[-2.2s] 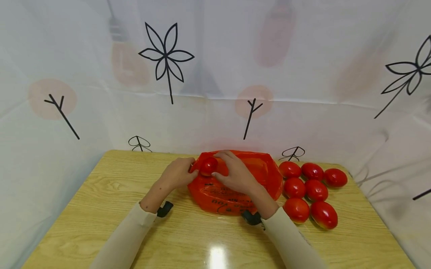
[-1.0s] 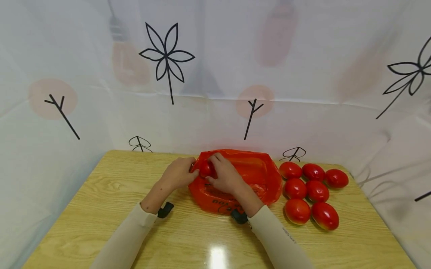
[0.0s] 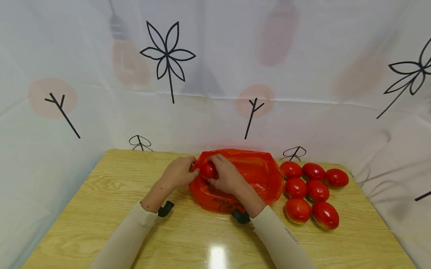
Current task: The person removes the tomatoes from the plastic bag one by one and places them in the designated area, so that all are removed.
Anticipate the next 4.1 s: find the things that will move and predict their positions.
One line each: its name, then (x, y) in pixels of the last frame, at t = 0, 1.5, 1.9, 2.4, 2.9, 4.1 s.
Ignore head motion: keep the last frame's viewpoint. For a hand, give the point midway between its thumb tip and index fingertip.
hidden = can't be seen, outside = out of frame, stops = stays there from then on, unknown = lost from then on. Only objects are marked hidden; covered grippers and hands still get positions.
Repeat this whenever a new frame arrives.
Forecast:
red tomato: (209, 170) (223, 170) (228, 171) (235, 173) (246, 175) (280, 182)
right hand: (213, 171) (225, 172) (229, 173) (237, 175) (248, 177) (283, 184)

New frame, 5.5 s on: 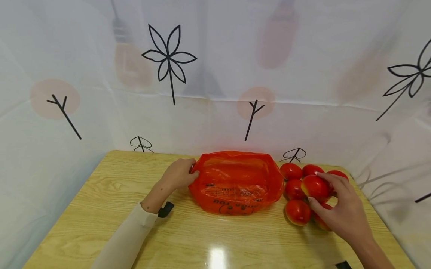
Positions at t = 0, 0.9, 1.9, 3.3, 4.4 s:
red tomato: (316, 187) (335, 186) (347, 189) (342, 195) (341, 195)
right hand: (320, 188) (340, 187) (355, 188) (349, 195) (350, 194)

